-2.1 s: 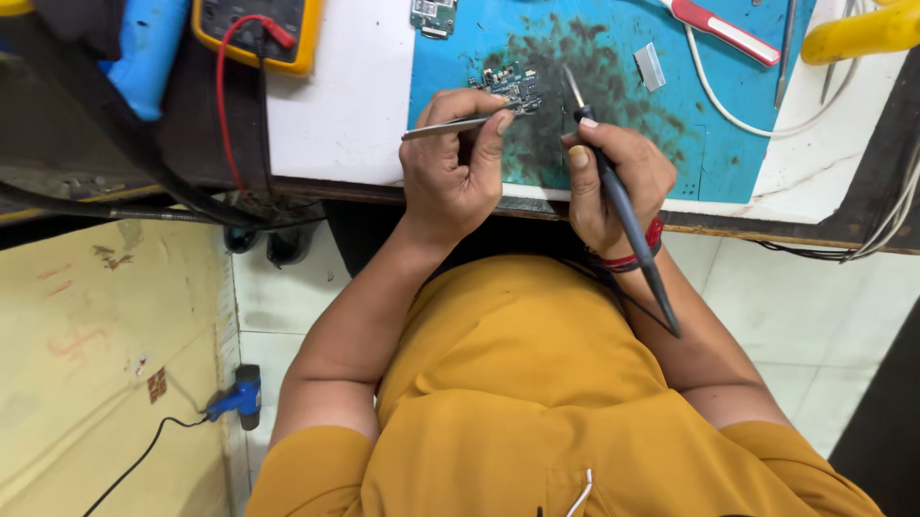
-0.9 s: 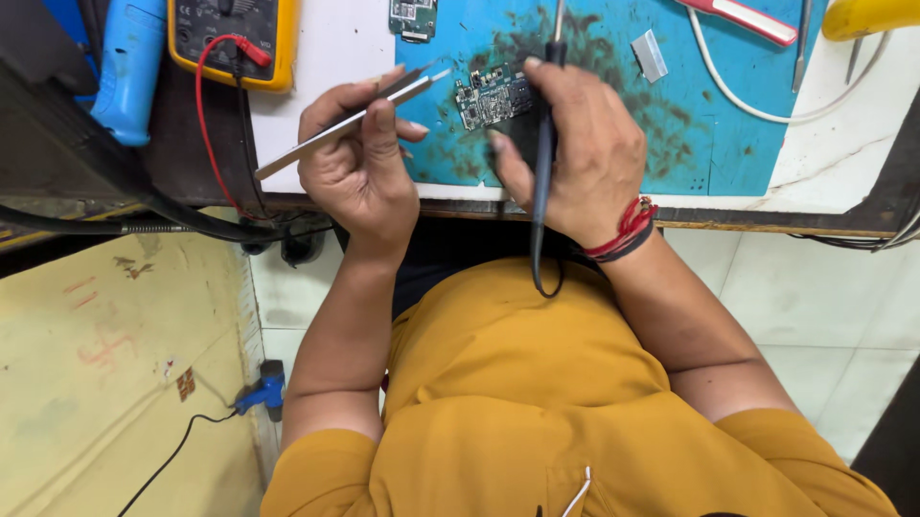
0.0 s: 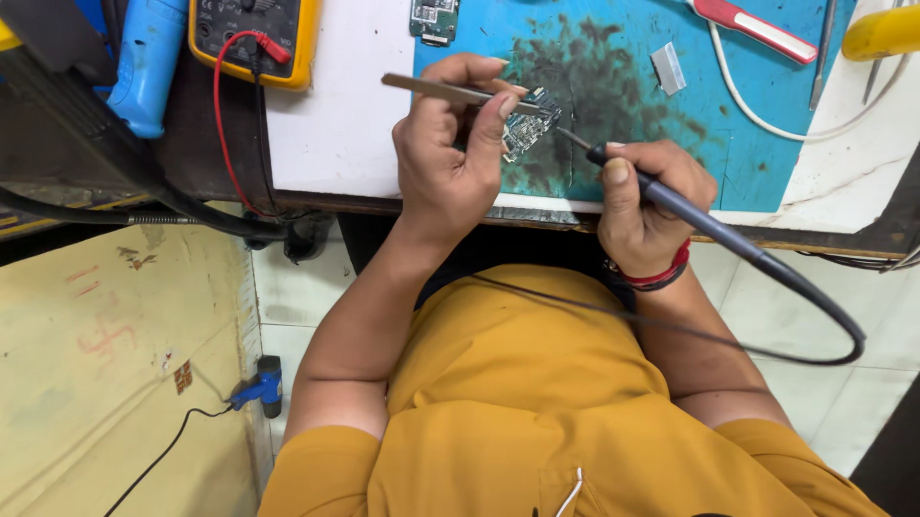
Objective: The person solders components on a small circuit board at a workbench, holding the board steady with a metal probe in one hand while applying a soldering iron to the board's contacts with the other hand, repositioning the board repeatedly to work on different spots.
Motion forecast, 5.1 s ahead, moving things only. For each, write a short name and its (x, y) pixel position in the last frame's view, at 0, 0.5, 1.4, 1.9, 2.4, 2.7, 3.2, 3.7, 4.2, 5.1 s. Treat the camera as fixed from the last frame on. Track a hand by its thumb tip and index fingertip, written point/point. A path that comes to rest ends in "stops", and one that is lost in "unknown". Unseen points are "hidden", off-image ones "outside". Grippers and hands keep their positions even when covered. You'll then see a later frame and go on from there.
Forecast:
grey soldering iron: (687, 213) (665, 211) (662, 207) (661, 205) (661, 205) (660, 204) (665, 202) (668, 201) (670, 201) (662, 201)
metal tweezers: (464, 95) (478, 86) (477, 81) (478, 79) (477, 76) (477, 75) (477, 73) (476, 73) (482, 79) (483, 78)
small green circuit board: (525, 125) (533, 115) (534, 109) (534, 106) stops
left hand: (505, 100)/(491, 72) (518, 83)/(504, 71) (519, 80)/(505, 71) (519, 78)/(505, 69) (519, 76)/(505, 65) (520, 76)/(506, 64) (520, 73)/(506, 65) (518, 72)/(508, 63) (528, 78)/(514, 70) (526, 77)/(512, 72)

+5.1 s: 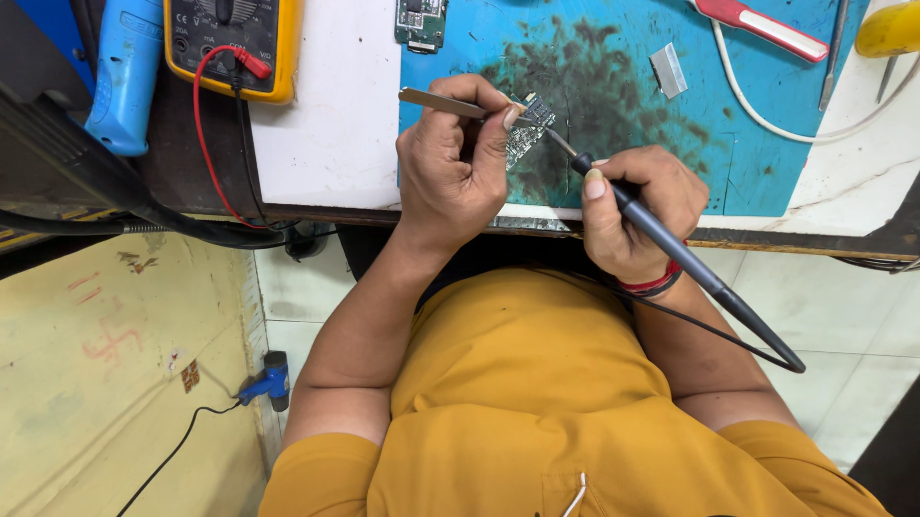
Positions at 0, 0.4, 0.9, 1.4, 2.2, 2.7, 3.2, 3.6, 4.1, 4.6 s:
grey soldering iron: (655, 233) (655, 233) (658, 232) (656, 233) (658, 229) (656, 228) (657, 224) (652, 229) (650, 221) (603, 191)
right hand: (597, 169)/(607, 173) (596, 169)/(605, 173) (596, 167)/(607, 169) (598, 167)/(608, 171) (597, 165)/(609, 166) (597, 162)/(609, 166) (596, 163)/(606, 164) (596, 164)/(605, 164) (595, 156)/(610, 146) (561, 153)/(576, 121)

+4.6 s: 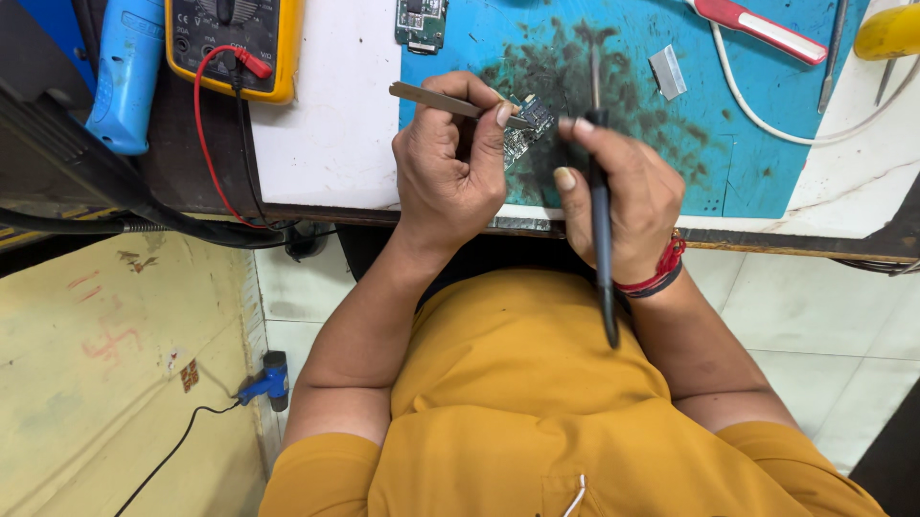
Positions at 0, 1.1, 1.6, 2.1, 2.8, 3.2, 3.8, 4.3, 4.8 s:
grey soldering iron: (601, 194) (651, 242) (642, 242) stops
right hand: (560, 156)/(575, 125) (596, 186)/(605, 183) (586, 182)/(597, 182) stops

